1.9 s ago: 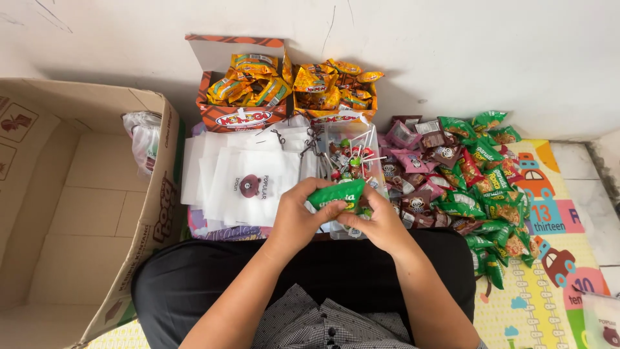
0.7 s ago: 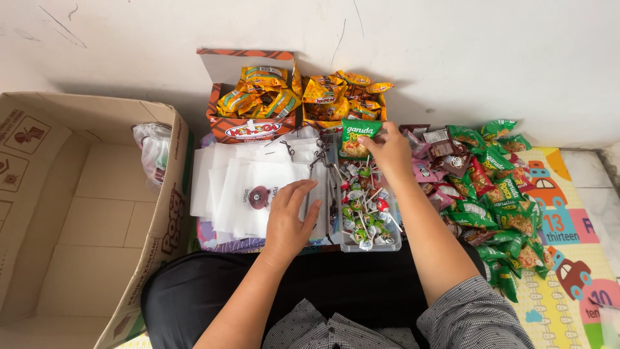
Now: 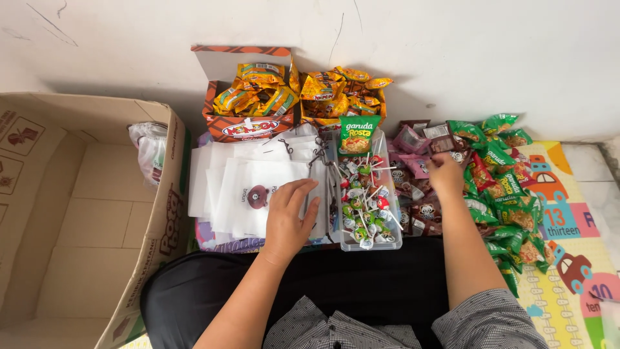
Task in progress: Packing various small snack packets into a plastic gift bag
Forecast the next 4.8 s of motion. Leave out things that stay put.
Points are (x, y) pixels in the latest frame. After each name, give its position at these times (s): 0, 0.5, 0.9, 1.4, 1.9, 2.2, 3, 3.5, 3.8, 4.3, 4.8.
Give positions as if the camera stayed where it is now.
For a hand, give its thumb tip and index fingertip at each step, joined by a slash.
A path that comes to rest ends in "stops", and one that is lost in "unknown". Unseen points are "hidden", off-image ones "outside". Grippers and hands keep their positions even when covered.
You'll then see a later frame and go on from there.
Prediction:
pink Hello Panda packet: (416, 166) (419, 168) (404, 166) (335, 219) (343, 230) (338, 238) (360, 146) (360, 150) stops
small orange Momogi packet: (319, 89) (319, 89) (319, 89) (319, 89) (319, 89) (319, 89) (319, 89) (319, 89) (319, 89) (313, 88) (342, 214)
left hand: (317, 197)/(317, 183) (320, 200)/(322, 188) (333, 208)/(326, 188) (339, 226)/(331, 215) (334, 216)/(332, 216) (317, 217)/(322, 234) (318, 206)/(317, 194) (318, 203)/(323, 194) (317, 203)/(321, 194) (314, 202)/(318, 193) (339, 224)/(341, 203)
right hand: (425, 161)/(432, 159) (430, 168)/(431, 168) (413, 174)/(435, 162) (346, 220)/(350, 207) (352, 216)/(353, 211) (357, 221)/(349, 220) (357, 146)/(381, 125) (366, 138)/(382, 129) (342, 109)/(346, 96) (323, 95)/(324, 97) (348, 217)/(352, 198)

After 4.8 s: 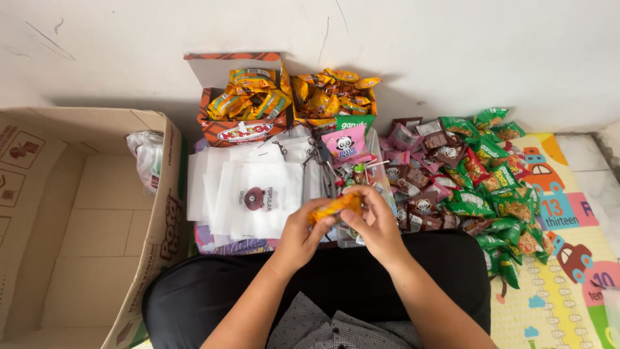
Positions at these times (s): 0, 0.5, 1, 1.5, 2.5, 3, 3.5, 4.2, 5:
green Garuda Rosta snack packet: (356, 123) (356, 123) (356, 123) (356, 123) (356, 123) (356, 123) (356, 123) (349, 120) (384, 144)
small orange Momogi packet: (335, 207) (367, 152) (350, 152) stops
frosted drawstring gift bag with bear print: (256, 199) (256, 199) (256, 199) (258, 201) (338, 216) (334, 198) (291, 170) stops
left hand: (334, 217)/(335, 198) (320, 206)/(317, 187) (307, 196)/(305, 182) (296, 198)/(296, 184) (290, 191)/(272, 162) (292, 195)/(263, 164) (315, 187)/(310, 159) (303, 187)/(313, 170) (314, 191)/(310, 156)
right hand: (342, 211)/(346, 193) (363, 156)/(372, 145) (349, 158)/(369, 133) (320, 208)/(316, 205) (380, 187)/(360, 192) (375, 199)/(367, 185) (322, 199)/(312, 171) (362, 117)/(360, 110) (405, 150)/(419, 147)

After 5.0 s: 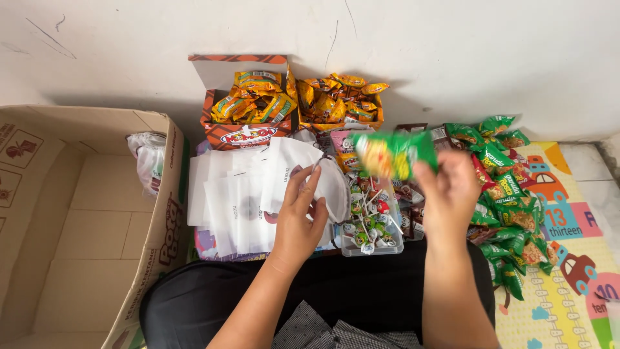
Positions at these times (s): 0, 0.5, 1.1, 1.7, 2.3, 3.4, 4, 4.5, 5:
green Garuda Rosta snack packet: (395, 155) (353, 201) (303, 211) (324, 201) (322, 218) (324, 212) (255, 184) (267, 189) (296, 195)
pink Hello Panda packet: (343, 142) (343, 142) (343, 142) (343, 142) (343, 142) (343, 142) (343, 142) (358, 140) (389, 168)
frosted drawstring gift bag with bear print: (302, 179) (286, 180) (319, 213) (340, 205) (346, 215) (343, 196) (264, 154) (282, 163) (306, 176)
left hand: (321, 199)/(318, 164) (326, 215)/(333, 179) (380, 266)/(404, 239) (300, 179)/(311, 177) (330, 229)/(323, 206) (329, 210)/(321, 202) (251, 179)/(249, 167) (272, 178)/(268, 172) (298, 189)/(293, 180)
right hand: (416, 161)/(429, 158) (371, 208)/(366, 208) (348, 223)/(343, 222) (379, 215)/(365, 211) (403, 208)/(368, 201) (370, 209)/(377, 216) (395, 159)/(390, 151) (358, 146)/(364, 136) (391, 169)/(403, 157)

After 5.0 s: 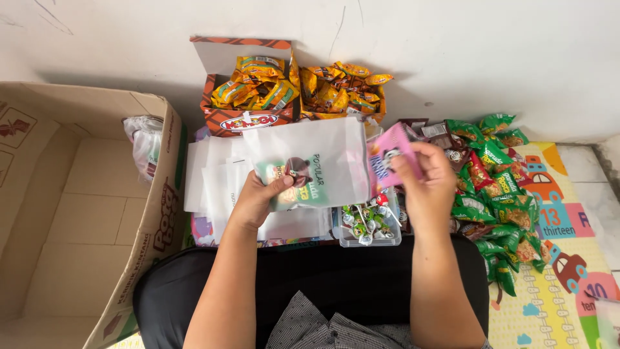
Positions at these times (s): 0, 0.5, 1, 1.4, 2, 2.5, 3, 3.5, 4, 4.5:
green Garuda Rosta snack packet: (295, 183) (312, 194) (318, 214) (319, 210) (319, 219) (320, 160) (333, 157) (255, 141) (280, 153) (312, 169)
pink Hello Panda packet: (391, 157) (341, 173) (322, 180) (322, 173) (320, 181) (336, 198) (350, 198) (283, 179) (298, 193) (313, 208)
small orange Momogi packet: (360, 150) (360, 150) (360, 150) (360, 150) (360, 150) (360, 150) (360, 150) (360, 150) (391, 136) (372, 177)
frosted drawstring gift bag with bear print: (306, 164) (328, 176) (336, 185) (335, 180) (337, 191) (340, 171) (355, 161) (278, 140) (302, 158) (330, 181)
left hand: (298, 177)/(292, 169) (316, 186)/(303, 170) (327, 216)/(317, 183) (332, 204)/(314, 172) (327, 215)/(318, 190) (313, 188)/(325, 176) (311, 184)/(304, 157) (266, 157)/(258, 150) (288, 163)/(279, 156) (312, 180)/(304, 171)
right hand: (393, 159)/(405, 147) (395, 173)/(364, 179) (355, 202)/(347, 180) (356, 195)/(357, 195) (359, 198)/(353, 185) (389, 168)/(394, 151) (355, 183)/(365, 164) (349, 155)/(360, 135) (406, 141)/(408, 135) (394, 166)/(397, 157)

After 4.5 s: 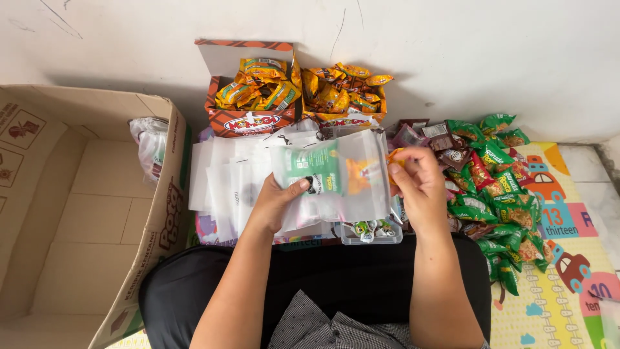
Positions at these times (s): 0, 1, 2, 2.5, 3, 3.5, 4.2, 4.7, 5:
green Garuda Rosta snack packet: (313, 169) (317, 164) (324, 167) (327, 170) (323, 168) (307, 160) (381, 176) (388, 174) (387, 180)
pink Hello Panda packet: (315, 207) hidden hidden hidden hidden hidden (346, 171) (348, 178) (348, 182)
small orange Momogi packet: (370, 172) (348, 186) (336, 204) (334, 209) (336, 204) (338, 179) (333, 170) (330, 163) (333, 170)
frosted drawstring gift bag with bear print: (331, 180) (335, 180) (341, 184) (342, 185) (342, 177) (326, 152) (370, 156) (368, 158) (370, 163)
left hand: (313, 179)/(305, 170) (321, 172)/(293, 157) (341, 205)/(316, 163) (344, 215)/(319, 166) (340, 211)/(324, 178) (336, 188)/(319, 176) (338, 213)/(350, 169) (341, 198)/(334, 163) (330, 202)/(331, 161)
right hand: (393, 165)/(396, 156) (367, 179)/(373, 180) (363, 199)/(375, 183) (365, 206)/(363, 193) (380, 179)/(389, 174) (354, 176)/(369, 161) (355, 185)/(363, 163) (363, 189)/(369, 167) (367, 197)/(369, 169)

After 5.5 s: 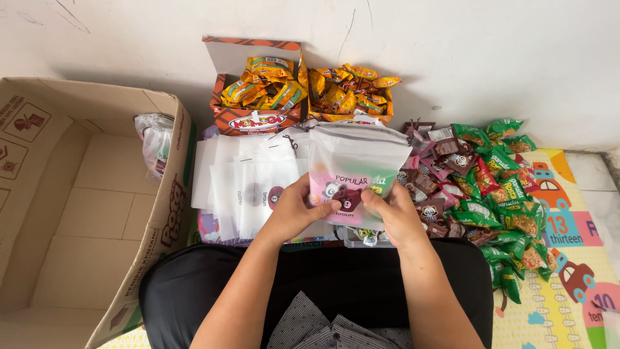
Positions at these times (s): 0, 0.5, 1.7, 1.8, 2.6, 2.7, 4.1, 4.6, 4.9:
green Garuda Rosta snack packet: (376, 184) (364, 189) (350, 173) (350, 174) (336, 161) (336, 163) (357, 174) (309, 142) (274, 131)
pink Hello Panda packet: (335, 199) (325, 199) hidden hidden hidden hidden (315, 196) (272, 179) (233, 172)
small orange Momogi packet: hidden hidden (315, 185) (315, 186) (300, 180) (300, 180) hidden hidden hidden
frosted drawstring gift bag with bear print: (356, 176) (347, 181) (352, 187) (352, 189) (338, 184) (339, 185) (354, 181) (281, 148) (235, 132)
left hand: (341, 205)/(330, 185) (342, 212)/(330, 184) (333, 202)/(332, 172) (332, 196)/(331, 175) (317, 180)/(312, 164) (319, 181)/(315, 165) (345, 207)/(333, 173) (309, 187)/(283, 157) (274, 167)/(237, 142)
right hand: (363, 197)/(365, 181) (365, 190)/(360, 187) (377, 206)/(417, 192) (371, 210)/(382, 191) (361, 208)/(374, 209) (364, 209)/(374, 210) (384, 186)/(393, 180) (311, 250)/(306, 219) (316, 219)/(301, 206)

